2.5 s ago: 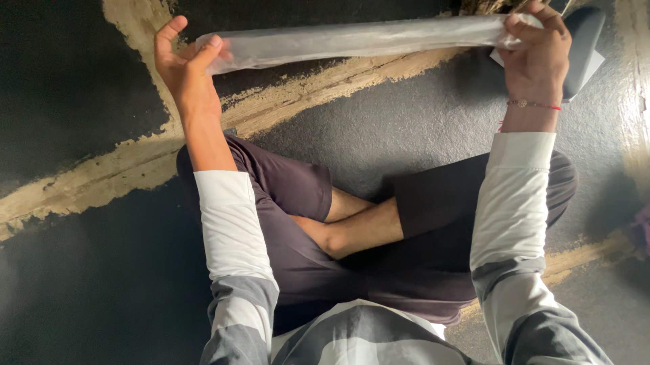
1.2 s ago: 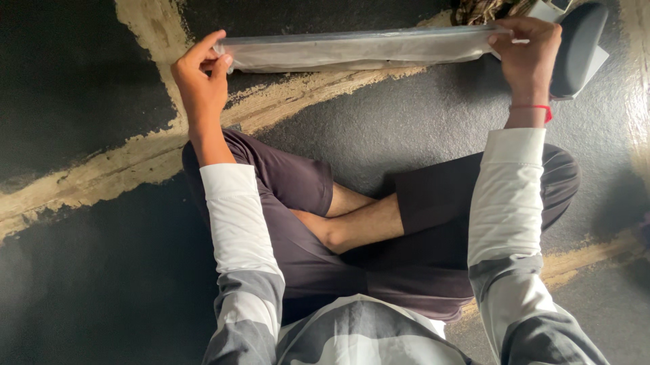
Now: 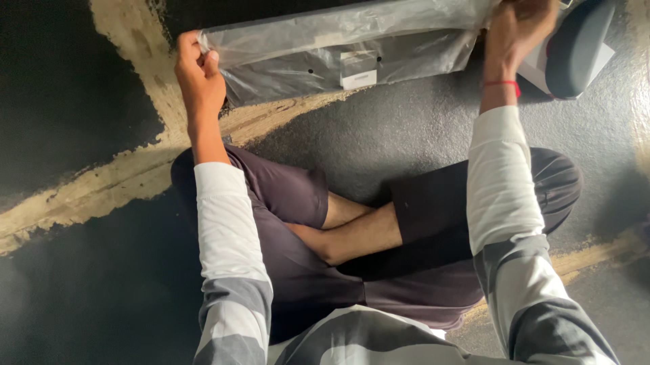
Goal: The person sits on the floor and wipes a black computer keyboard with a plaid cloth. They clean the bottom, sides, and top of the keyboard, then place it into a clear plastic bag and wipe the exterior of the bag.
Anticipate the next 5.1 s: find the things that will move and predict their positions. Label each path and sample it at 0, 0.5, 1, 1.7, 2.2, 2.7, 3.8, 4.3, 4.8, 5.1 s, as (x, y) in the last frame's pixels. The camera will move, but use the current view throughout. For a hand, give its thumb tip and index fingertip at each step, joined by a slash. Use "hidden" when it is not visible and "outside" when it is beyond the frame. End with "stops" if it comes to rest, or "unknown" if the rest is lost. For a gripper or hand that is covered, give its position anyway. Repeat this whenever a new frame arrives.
brown plaid cloth: hidden outside (437, 9) (333, 53) (421, 73) (400, 87) (391, 47) (343, 66) (312, 93) (440, 63)
left hand: (212, 53)/(205, 40) (215, 52)/(208, 35) (211, 59)/(202, 43) (222, 63)/(213, 45) (225, 64)/(218, 46) (235, 67)/(220, 47) stops
right hand: (512, 3)/outside outside unknown

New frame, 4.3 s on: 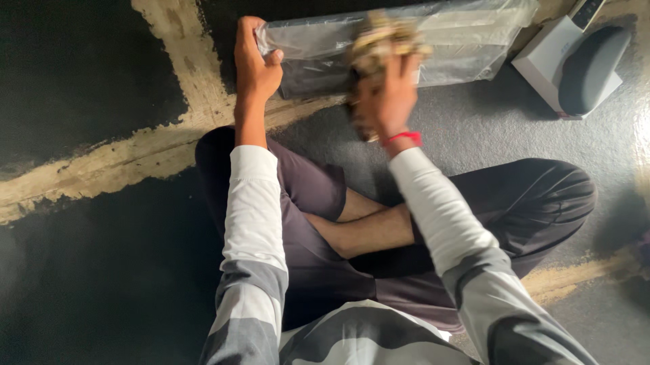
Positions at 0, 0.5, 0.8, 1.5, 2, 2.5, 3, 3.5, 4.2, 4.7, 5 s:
black keyboard in clear plastic bag: (388, 49) (393, 50) (391, 46) (392, 48) (394, 44) (404, 52) (405, 51) (408, 49) (418, 48) (413, 27) (403, 28)
brown plaid cloth: (381, 63) (344, 87) (475, 70) (449, 54) (408, 99) (477, 7) stops
left hand: (278, 52)/(265, 30) (278, 51)/(267, 29) (279, 51)/(267, 28) (280, 46)/(268, 20) (279, 46)/(266, 18) (282, 48)/(271, 19) (282, 48)/(271, 23) (283, 52)/(271, 29) (282, 26)/(284, 38) (265, 16)/(270, 25) (257, 21)/(257, 18)
right hand: (373, 81)/(393, 42) (343, 95)/(359, 64) (469, 67)/(505, 53) (448, 56)/(492, 20) (426, 103)/(432, 68) outside (556, 14)/(563, 25) (560, 25)/(572, 10) (562, 35)/(580, 11) (549, 29)/(572, 2) (535, 36)/(558, 11)

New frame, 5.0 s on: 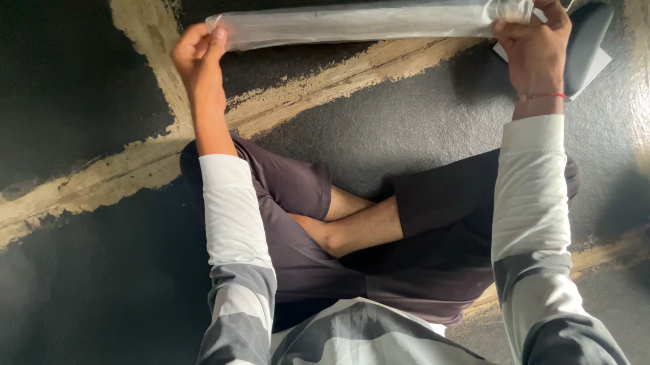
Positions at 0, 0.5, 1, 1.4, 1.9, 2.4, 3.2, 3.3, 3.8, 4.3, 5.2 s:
black keyboard in clear plastic bag: (368, 25) (371, 29) (366, 31) (374, 40) (363, 55) (358, 60) (361, 58) (359, 60) (358, 58) (355, 57) (360, 57)
left hand: (220, 31)/(221, 28) (223, 40)/(221, 35) (210, 28)/(218, 41) (233, 41)/(227, 47) (243, 74)/(240, 65) (248, 73)/(242, 81) (245, 65)/(243, 63) (244, 64)/(243, 64) (239, 35)/(251, 56) (237, 36)/(250, 53) (238, 39)/(254, 46)
right hand: (505, 23)/outside (497, 27)/(505, 5) (501, 31)/(509, 9) (537, 25)/(542, 17) (487, 54)/(491, 39) (476, 62)/(476, 58) (483, 54)/(486, 53) (480, 55)/(482, 53) (478, 56)/(480, 51) (484, 50)/(480, 51) (493, 55)/(490, 54)

